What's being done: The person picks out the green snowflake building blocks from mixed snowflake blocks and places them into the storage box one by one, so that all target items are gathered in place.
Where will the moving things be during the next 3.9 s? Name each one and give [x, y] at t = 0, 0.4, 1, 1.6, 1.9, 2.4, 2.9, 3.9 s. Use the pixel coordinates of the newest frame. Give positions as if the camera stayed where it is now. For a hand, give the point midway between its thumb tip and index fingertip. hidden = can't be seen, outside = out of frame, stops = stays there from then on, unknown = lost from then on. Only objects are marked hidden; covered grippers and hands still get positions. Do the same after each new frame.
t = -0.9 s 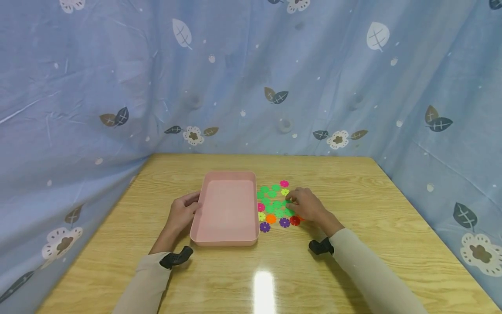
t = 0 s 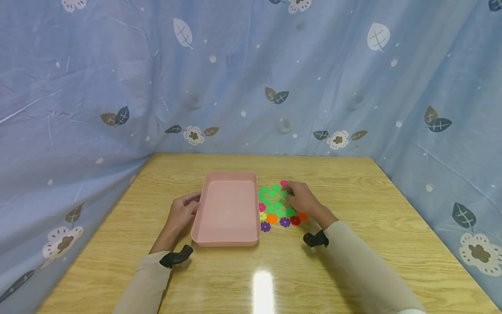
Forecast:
pink plastic storage tray: [228, 209] [231, 210] [238, 212] [238, 212] [237, 211] [237, 212] [236, 212] [233, 217]
green snowflake block: [285, 194] [274, 184] [254, 182] [230, 186] [223, 189] [219, 195] stops
left hand: [201, 198] [204, 200] [210, 201] [211, 201] [211, 200] [210, 201] [210, 201] [204, 202]
right hand: [284, 194] [274, 183] [254, 180] [230, 183] [223, 187] [222, 190] [219, 190] [272, 174]

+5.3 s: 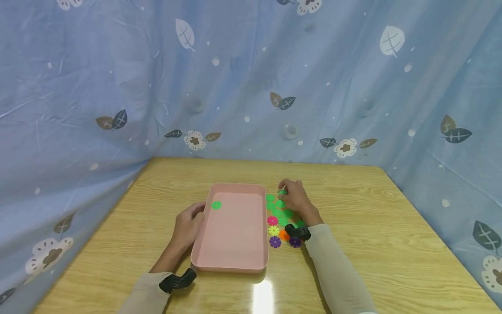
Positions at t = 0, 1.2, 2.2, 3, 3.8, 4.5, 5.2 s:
green snowflake block: [282, 193] [258, 182] [228, 195] [227, 205] stops
right hand: [280, 193] [258, 180] [229, 192] [228, 202] [227, 204] [237, 189] [268, 187]

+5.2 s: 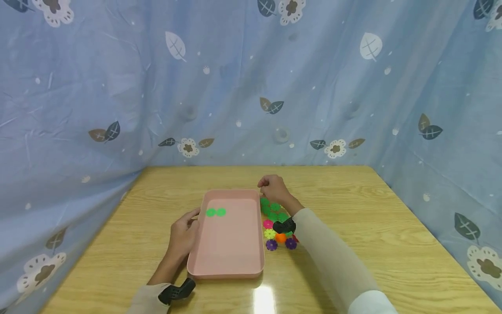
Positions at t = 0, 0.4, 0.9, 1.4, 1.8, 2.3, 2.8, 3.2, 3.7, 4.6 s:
green snowflake block: [264, 201] [264, 203] [265, 199] [258, 184] [250, 184] [236, 199] [231, 209] stops
right hand: [261, 189] [260, 202] [266, 201] [259, 182] [250, 183] [236, 197] [232, 206] [232, 209] [236, 211] [236, 195]

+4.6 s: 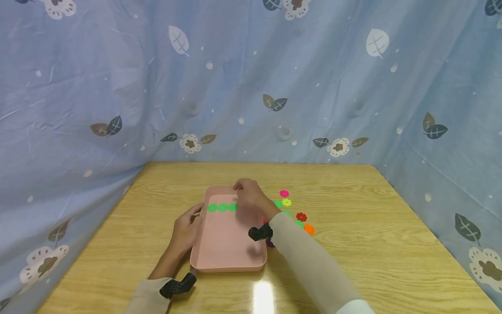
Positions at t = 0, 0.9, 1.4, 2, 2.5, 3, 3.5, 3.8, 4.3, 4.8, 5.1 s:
green snowflake block: [278, 204] [278, 204] [277, 205] [275, 202] [267, 189] [252, 191] [243, 203] [241, 205] stops
right hand: [237, 191] [272, 196] [277, 205] [278, 201] [268, 187] [252, 190] [244, 198] [243, 202] [242, 202] [246, 194] [261, 186]

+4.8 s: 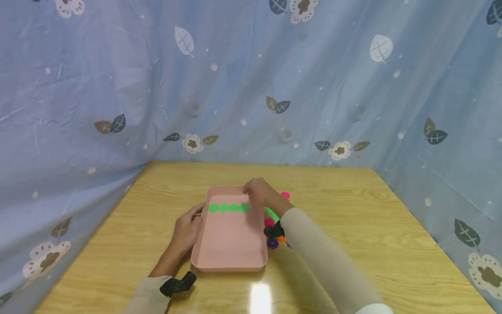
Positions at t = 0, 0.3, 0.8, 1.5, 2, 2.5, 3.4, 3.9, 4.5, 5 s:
green snowflake block: [270, 209] [270, 209] [270, 209] [269, 207] [271, 200] [267, 192] [253, 202] [254, 207] stops
right hand: [248, 195] [263, 187] [266, 201] [269, 211] [272, 205] [267, 193] [253, 200] stops

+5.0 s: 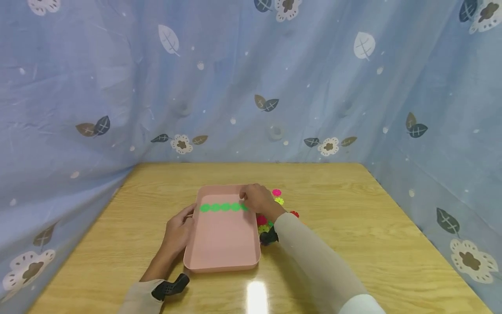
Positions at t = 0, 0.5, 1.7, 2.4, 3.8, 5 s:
green snowflake block: [268, 215] [268, 215] [268, 215] [268, 214] [239, 190] [209, 194]
right hand: [244, 199] [242, 201] [264, 202] [268, 216] [238, 189] [209, 192]

